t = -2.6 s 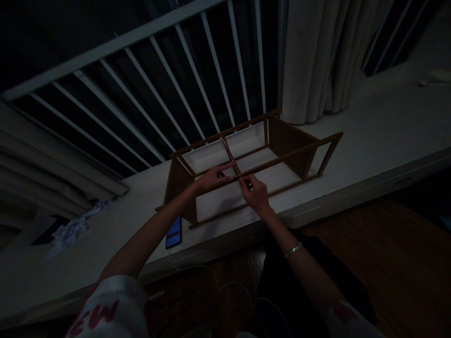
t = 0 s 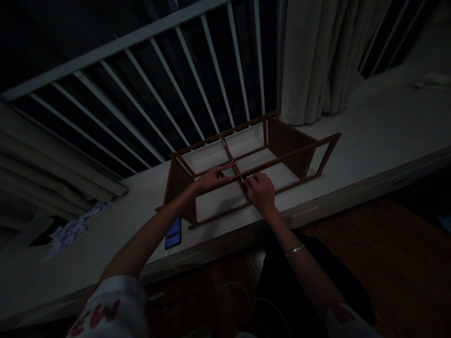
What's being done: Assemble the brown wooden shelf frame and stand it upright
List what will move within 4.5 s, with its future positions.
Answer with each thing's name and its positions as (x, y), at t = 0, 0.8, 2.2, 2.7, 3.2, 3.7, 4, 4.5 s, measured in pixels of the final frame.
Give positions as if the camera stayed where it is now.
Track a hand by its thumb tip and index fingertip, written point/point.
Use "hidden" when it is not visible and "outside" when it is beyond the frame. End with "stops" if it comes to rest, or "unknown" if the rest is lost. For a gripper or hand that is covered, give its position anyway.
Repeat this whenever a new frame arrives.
right hand: (245, 182)/(247, 183) (242, 181)/(240, 183) (239, 184)/(237, 178) stops

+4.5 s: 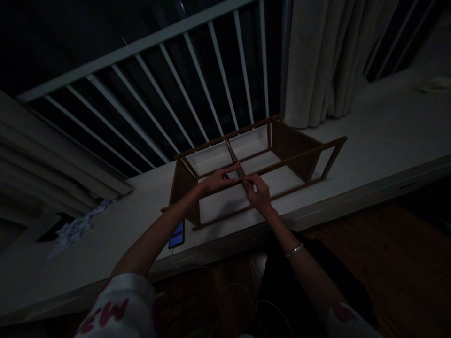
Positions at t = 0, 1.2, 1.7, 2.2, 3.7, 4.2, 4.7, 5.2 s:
brown wooden shelf frame: (241, 172) (238, 174) (240, 177) (240, 173) (257, 167) (256, 143) (224, 136) (215, 138)
small metal hex key: hidden hidden hidden (312, 197) hidden hidden (262, 91) (226, 95)
left hand: (237, 181)/(239, 164) (239, 185)/(239, 169) (241, 185)/(240, 168) (240, 186)/(232, 180) (233, 178)/(230, 183) (222, 157)/(223, 171) (194, 163)/(198, 176) (194, 175)/(199, 186)
right hand: (247, 182)/(243, 181) (246, 188)/(249, 188) (276, 213)/(280, 208) (284, 195)/(285, 192) (318, 189)/(312, 185) (337, 128)/(340, 125) (275, 74)/(282, 82) (231, 84)/(253, 74)

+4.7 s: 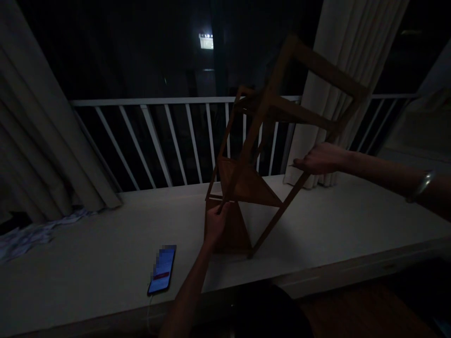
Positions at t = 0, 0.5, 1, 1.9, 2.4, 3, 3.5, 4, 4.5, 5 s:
brown wooden shelf frame: (247, 183) (238, 182) (232, 183) (229, 179) stops
small metal hex key: (290, 165) (266, 162) (253, 162) (231, 262) (217, 282) (193, 260) (189, 259) hidden hidden hidden
left hand: (228, 205)/(224, 216) (218, 213)/(217, 224) (211, 213)/(213, 225) (209, 252)/(210, 244) (210, 287)/(215, 285) (190, 264)/(192, 264) (191, 263)/(192, 262) (203, 212)/(209, 209) (205, 208)/(211, 217) (206, 209)/(211, 218)
right hand: (303, 160)/(305, 164) (273, 157)/(289, 156) (262, 159)/(264, 157) (242, 264)/(243, 263) (221, 287)/(224, 280) (234, 292)/(233, 292) (231, 311)/(232, 308) (274, 188)/(271, 184) (267, 178)/(256, 183) (268, 178)/(257, 184)

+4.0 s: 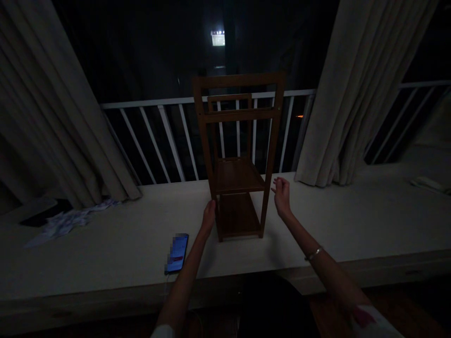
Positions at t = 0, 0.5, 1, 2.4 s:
brown wooden shelf frame: (237, 175) (238, 175) (237, 176) (262, 181)
left hand: (214, 203)/(219, 201) (216, 200)/(221, 208) (216, 200)/(221, 210) (231, 202)/(223, 197)
right hand: (281, 182)/(279, 179) (275, 172)/(264, 177) (275, 173)/(265, 178) (265, 225)/(275, 221)

